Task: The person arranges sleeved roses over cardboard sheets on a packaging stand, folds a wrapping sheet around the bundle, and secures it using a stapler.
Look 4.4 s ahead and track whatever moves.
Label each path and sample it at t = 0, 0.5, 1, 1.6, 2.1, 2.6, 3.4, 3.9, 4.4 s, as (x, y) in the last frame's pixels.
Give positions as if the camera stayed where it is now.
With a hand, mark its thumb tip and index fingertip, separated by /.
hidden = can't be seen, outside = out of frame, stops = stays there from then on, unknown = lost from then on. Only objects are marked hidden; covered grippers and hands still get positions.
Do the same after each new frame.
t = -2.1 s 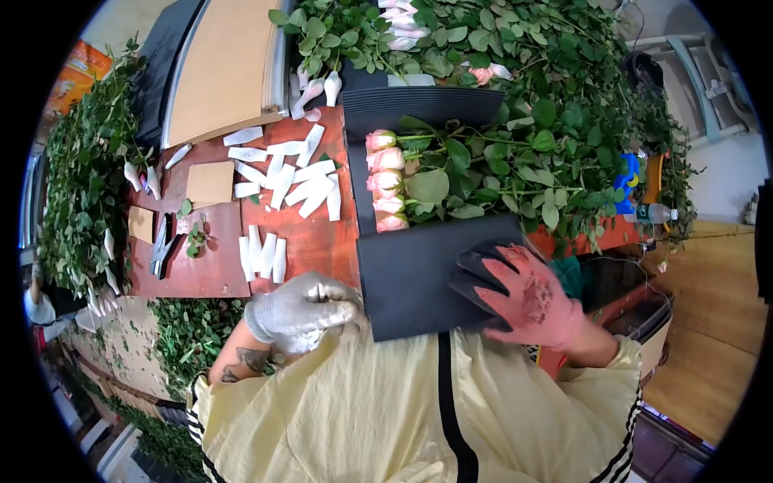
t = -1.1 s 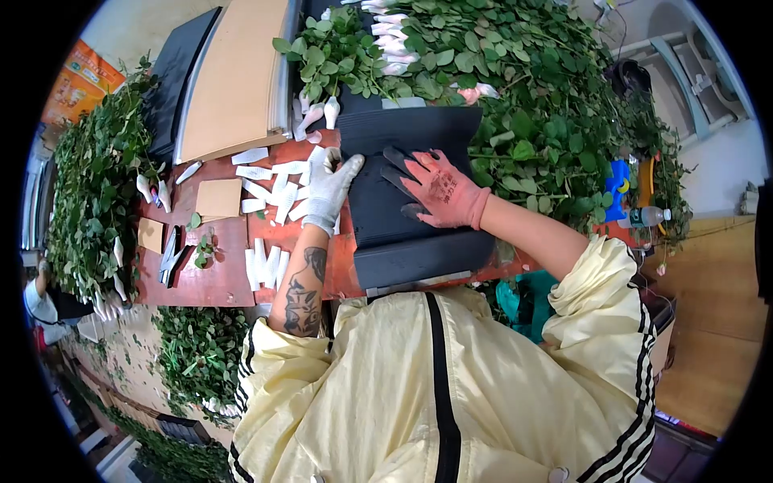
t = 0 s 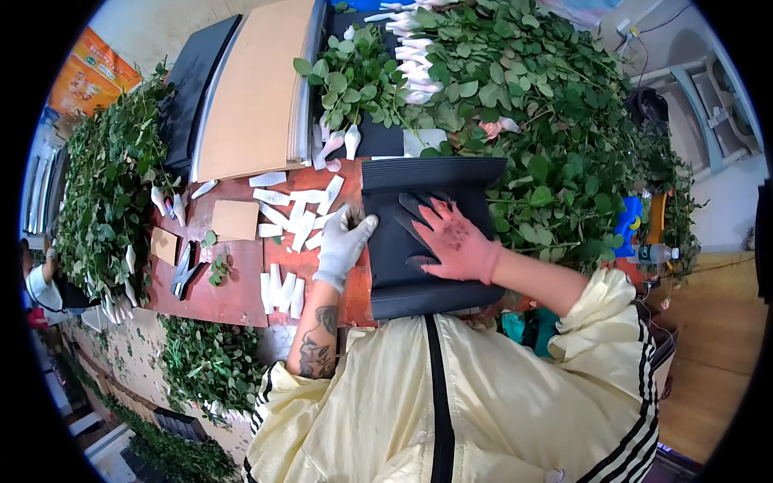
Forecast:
black corrugated wrapping sheet: (429, 232) (441, 317) (439, 304) (452, 327) stops
left hand: (374, 219)/(360, 228) (364, 301)/(375, 282) (382, 240)/(403, 224) (382, 288)/(398, 276) (389, 286)/(403, 278) (383, 271)/(400, 256) (384, 273)/(364, 260) (394, 280)/(402, 266) (392, 275)/(402, 259)
right hand: (428, 270)/(422, 225) (499, 353)/(476, 329) (498, 344)/(492, 330) (433, 249)/(434, 238) (426, 261)/(426, 251) (428, 274)/(431, 260) (430, 278)/(430, 262) (436, 270)/(438, 265) (430, 245)/(426, 234)

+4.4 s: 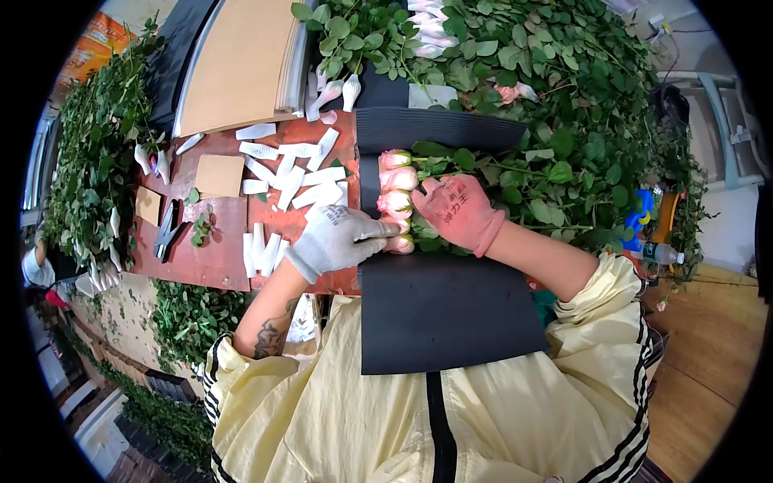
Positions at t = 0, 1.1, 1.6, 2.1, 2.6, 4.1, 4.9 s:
black corrugated wrapping sheet: (447, 309) (438, 293) (434, 195) (430, 197) (429, 197) (435, 207) (432, 204)
small brown cardboard sheet: (220, 174) (220, 174) (220, 174) (220, 174) (220, 180) (392, 181) (445, 194)
small brown cardboard sheet: hidden hidden hidden hidden hidden (245, 194) (220, 198)
left hand: (384, 244)/(397, 227) (368, 218)/(376, 201) (374, 179)/(354, 194) (371, 173)/(355, 189) (224, 198)/(227, 152) (252, 209)/(240, 189) (370, 167)/(357, 187)
right hand: (430, 213)/(426, 200) (505, 328)/(501, 301) (450, 244)/(434, 228) (412, 224)/(410, 180) (416, 230)/(414, 182) (427, 180)/(414, 168) (463, 206)/(469, 190)

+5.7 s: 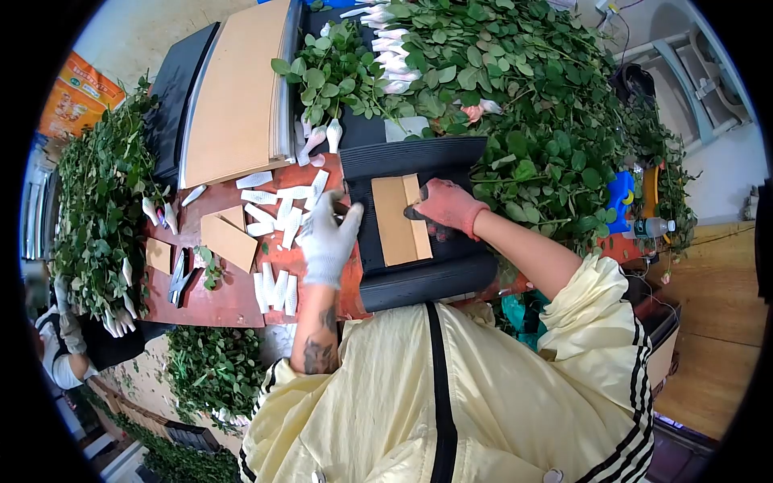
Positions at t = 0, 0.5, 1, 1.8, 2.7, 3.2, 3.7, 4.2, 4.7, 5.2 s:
black corrugated wrapping sheet: (418, 223) (418, 223) (418, 223) (418, 223) (413, 221) (417, 221) (413, 223) (417, 219) (403, 222) (384, 228)
black plier stapler: (182, 277) (182, 277) (182, 277) (171, 262) (296, 178) (305, 180) (292, 272) (308, 262) stops
left hand: (356, 206)/(341, 206) (420, 286)/(395, 228) (421, 276)/(394, 231) (178, 269)/(163, 248) (285, 193)/(264, 160) (291, 172)/(284, 160) (327, 258)/(322, 223) (330, 266)/(329, 248) (259, 318)/(256, 310) (276, 324)/(270, 315)
right hand: (413, 211)/(426, 216) (416, 220)/(429, 198) (407, 236)/(397, 209) (405, 233)/(393, 205) (403, 234)/(392, 208) (402, 235)/(392, 207) (400, 245)/(393, 210) (404, 245)/(394, 207) (379, 236)/(377, 221) (357, 212)/(370, 218)

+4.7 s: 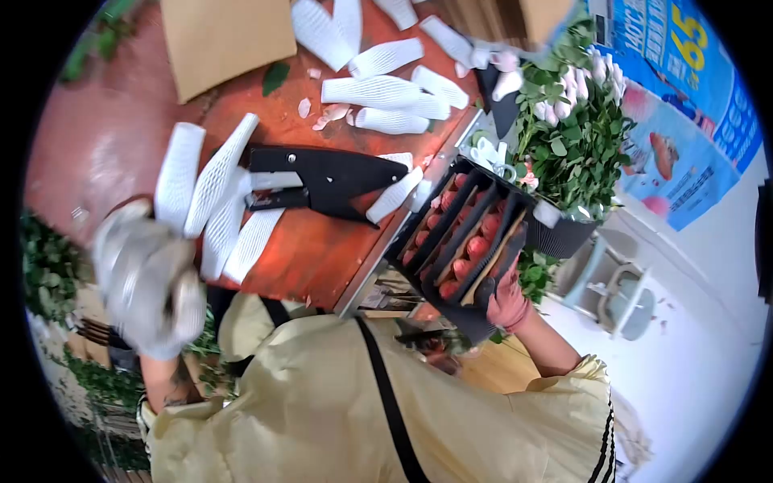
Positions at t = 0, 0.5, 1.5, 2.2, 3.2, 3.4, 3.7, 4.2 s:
black corrugated wrapping sheet: (501, 268) (486, 260) (489, 265) stops
small brown cardboard sheet: (496, 256) (487, 252) (468, 244) (485, 257) (485, 254) (492, 260) stops
bunch of sleeved roses: hidden hidden (658, 255) (626, 142) (684, 187) (711, 210) (708, 272) hidden
left hand: (177, 281)/(172, 254) (184, 273)/(177, 249) (463, 333)/(486, 308) (492, 333)/(518, 300) (486, 344)/(507, 312) (489, 358)/(515, 316) outside/(528, 419) (264, 352)/(254, 333)
right hand: (480, 266)/(464, 226) (482, 215)/(446, 203) (555, 314)/(572, 274) (615, 136)/(624, 131) (681, 214)/(688, 212) (703, 241)/(707, 239) (701, 282)/(707, 276) (536, 227)/(535, 201)

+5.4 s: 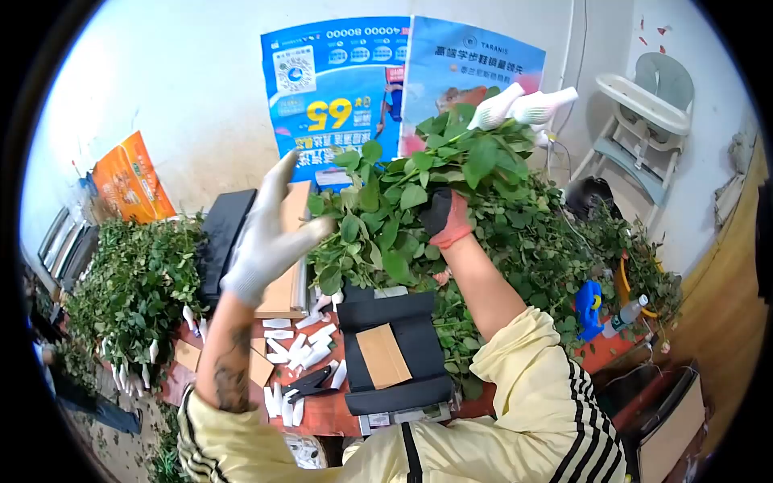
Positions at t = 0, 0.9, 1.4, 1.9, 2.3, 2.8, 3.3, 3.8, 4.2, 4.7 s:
bunch of sleeved roses: (435, 181) (351, 262) (357, 281) (413, 253) (459, 306) (472, 291) (459, 324) (429, 340) (445, 338) (429, 335)
left hand: (326, 223)/(288, 157) (297, 278)/(315, 240) (305, 289)/(322, 266) (385, 332)/(380, 308) (380, 376)/(382, 348) (356, 367)/(355, 346) (373, 374)/(373, 344) (368, 370)/(367, 334) (364, 353)/(368, 342) (372, 362)/(371, 342)
right hand: (421, 175)/(415, 157) (360, 248)/(355, 244) (388, 300)/(374, 262) (478, 254)/(453, 217) (496, 297)/(470, 267) (503, 290)/(485, 263) (492, 327)/(470, 298) (460, 329)/(456, 295) (429, 349)/(421, 326) (444, 334)/(441, 309)

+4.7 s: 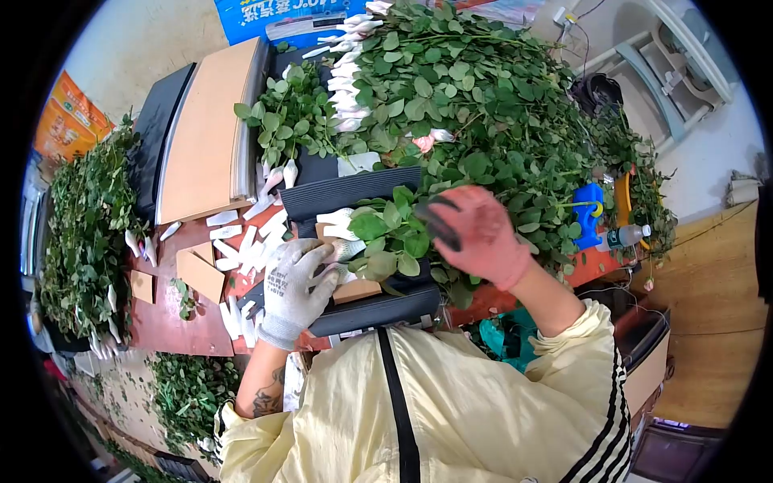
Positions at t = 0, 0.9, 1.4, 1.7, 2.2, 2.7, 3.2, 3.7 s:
bunch of sleeved roses: (417, 239) (445, 240) (448, 241) (440, 246) (402, 243) (419, 246) (419, 246) (428, 245)
single sleeved rose: hidden (704, 137) (699, 116) (620, 25) (293, 64) (284, 125) stops
left hand: (335, 277)/(332, 248) (351, 286)/(346, 272) (352, 286)/(351, 271) (350, 287)/(348, 273) (350, 286)/(346, 269) (236, 211)/(225, 190) (285, 209)/(283, 196) (342, 269)/(341, 234)
right hand: (436, 237)/(434, 200) (705, 140)/(707, 122) (741, 163)/(742, 144) (679, 57)/(673, 32) outside/(295, 7) (429, 185)/(414, 135) (501, 236)/(494, 191) (410, 267)/(403, 259)

